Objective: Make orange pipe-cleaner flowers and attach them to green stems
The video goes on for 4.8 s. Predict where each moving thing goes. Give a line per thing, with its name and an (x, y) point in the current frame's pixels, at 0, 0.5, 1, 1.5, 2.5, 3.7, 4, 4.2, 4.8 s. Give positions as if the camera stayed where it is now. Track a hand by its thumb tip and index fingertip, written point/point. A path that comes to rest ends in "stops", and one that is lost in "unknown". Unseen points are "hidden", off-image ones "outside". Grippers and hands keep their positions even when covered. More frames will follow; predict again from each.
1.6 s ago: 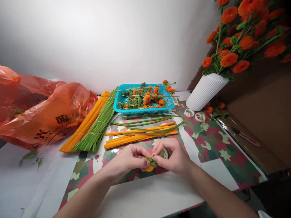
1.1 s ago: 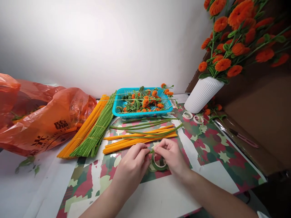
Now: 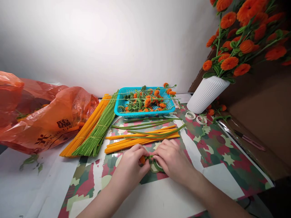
orange pipe-cleaner flower with green stem: (145, 159) (153, 156) (147, 161) (147, 161) (152, 155) (149, 149) (150, 153) stops
green floral tape roll: (158, 165) (158, 159) (161, 161) (160, 163) (156, 165) stops
left hand: (145, 159)/(149, 160) (150, 158)/(155, 157) (149, 163)/(151, 160) (146, 164)/(152, 164) (147, 154)/(152, 153) (148, 148)/(147, 142) (149, 150)/(151, 150) (149, 151)/(152, 152) (147, 148)/(149, 147)
right hand: (156, 155)/(153, 158) (154, 159)/(160, 168) (156, 158)/(149, 155) (156, 157)/(163, 167) (155, 154)/(160, 164) (153, 152)/(158, 157) (154, 152)/(155, 156) (155, 151)/(155, 157) (157, 153)/(161, 161)

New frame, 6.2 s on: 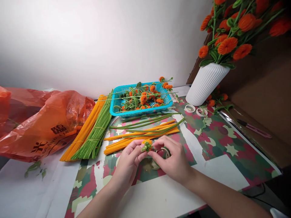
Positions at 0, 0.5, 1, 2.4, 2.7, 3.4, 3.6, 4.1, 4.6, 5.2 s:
orange pipe-cleaner flower with green stem: (147, 146) (150, 152) (136, 144) (149, 151) (151, 150) (149, 154) (149, 156) (149, 158) (149, 155) (151, 155)
green floral tape roll: (163, 155) (159, 159) (155, 163) hidden hidden hidden hidden hidden hidden (162, 150)
left hand: (145, 144)/(143, 142) (150, 148)/(151, 148) (137, 139)/(137, 137) (153, 153)/(154, 153) (150, 150)/(153, 152) (149, 152)/(150, 155) (150, 154)/(148, 158) (151, 155)/(148, 156) (150, 153)/(148, 154) (154, 157)/(151, 156)
right hand: (151, 150)/(153, 149) (153, 148)/(153, 152) (147, 167)/(153, 161) (153, 150)/(154, 152) (152, 149)/(151, 148) (152, 151)/(153, 154) (153, 150)/(151, 154) (151, 151)/(148, 154) (151, 149)/(151, 152) (154, 151)/(155, 156)

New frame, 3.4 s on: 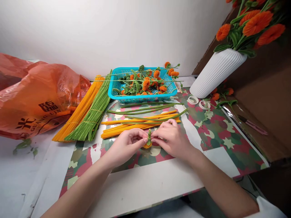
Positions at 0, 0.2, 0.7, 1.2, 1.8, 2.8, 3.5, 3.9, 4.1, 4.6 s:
left hand: (149, 139)/(149, 142) (150, 141)/(148, 144) (151, 142)/(148, 143) (150, 139)/(147, 141) (154, 144)/(151, 143) (148, 142)/(148, 144) (149, 143)/(146, 144) (151, 143)/(146, 145) (152, 142)/(146, 146) (151, 141)/(145, 138)
right hand: (152, 138)/(152, 141) (153, 136)/(151, 141) (152, 138)/(147, 141) (152, 136)/(150, 139) (154, 138)/(154, 143) (153, 136)/(150, 139) (149, 140)/(153, 141) (149, 140)/(146, 135) (148, 143)/(150, 142) (150, 141)/(152, 143)

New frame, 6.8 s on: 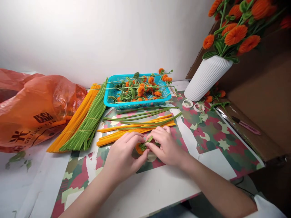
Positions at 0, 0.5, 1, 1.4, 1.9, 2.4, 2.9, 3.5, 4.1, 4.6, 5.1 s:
orange pipe-cleaner flower with green stem: (143, 147) (143, 146) (141, 156) (142, 153) (142, 148) (143, 160) (141, 148) (143, 159) (144, 155) (143, 142) (141, 147)
green floral tape roll: (156, 146) (156, 144) (157, 147) (158, 145) (157, 143) (159, 146) (159, 141) (160, 145) (160, 142) (158, 137) (157, 138)
left hand: (146, 149)/(145, 145) (145, 145)/(144, 146) (144, 153)/(141, 158) (144, 144)/(145, 150) (145, 147)/(144, 152) (148, 153)/(146, 162) (146, 148)/(148, 150) (148, 152)/(145, 160) (147, 150)/(149, 157) (140, 142)/(141, 146) (144, 144)/(145, 149)
right hand: (147, 143)/(148, 145) (146, 143)/(149, 146) (146, 148)/(145, 151) (146, 147)/(147, 150) (145, 146)/(148, 149) (145, 153)/(146, 152) (146, 145)/(147, 147) (145, 152)/(149, 152) (145, 149)/(148, 150) (147, 143)/(144, 148) (149, 145)/(152, 153)

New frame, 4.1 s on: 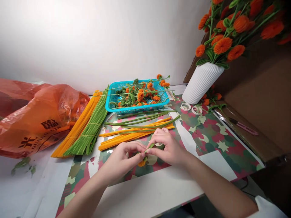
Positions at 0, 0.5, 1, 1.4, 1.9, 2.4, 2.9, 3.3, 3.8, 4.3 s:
orange pipe-cleaner flower with green stem: (145, 157) (143, 145) (141, 150) (143, 157) (141, 158) (144, 156) (140, 153) (139, 155) (142, 157) (141, 155)
left hand: (147, 153)/(149, 160) (140, 145)/(141, 149) (144, 147)/(145, 152) (146, 151)/(144, 159) (144, 150)/(141, 159) (147, 149)/(144, 159) (143, 150)/(143, 159) (143, 152)/(144, 160) (145, 149)/(147, 157) (146, 154)/(146, 160)
right hand: (145, 152)/(148, 152) (147, 146)/(144, 151) (149, 148)/(152, 155) (150, 150)/(156, 155) (150, 148)/(153, 154) (148, 149)/(142, 145) (147, 151)/(148, 151) (143, 155)/(145, 152) (144, 151)/(148, 153) (146, 153)/(148, 154)

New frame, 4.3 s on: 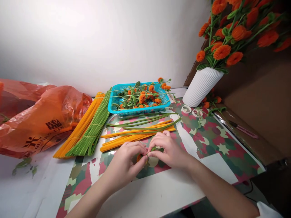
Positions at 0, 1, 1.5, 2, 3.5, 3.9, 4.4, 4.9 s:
orange pipe-cleaner flower with green stem: (142, 156) (141, 168) (143, 155) (146, 169) (146, 164) (142, 173) (140, 164) (139, 159)
left hand: (148, 155)/(148, 162) (149, 161)/(151, 169) (150, 153)/(149, 157) (150, 160)/(152, 170) (152, 155)/(152, 158) (150, 161)/(150, 174) (150, 152)/(151, 163) (148, 152)/(149, 160)
right hand: (147, 154)/(150, 155) (147, 160)/(147, 162) (148, 151)/(148, 153) (148, 155)/(152, 158) (148, 149)/(150, 152) (147, 154)/(148, 156) (149, 149)/(149, 152) (148, 149)/(151, 153)

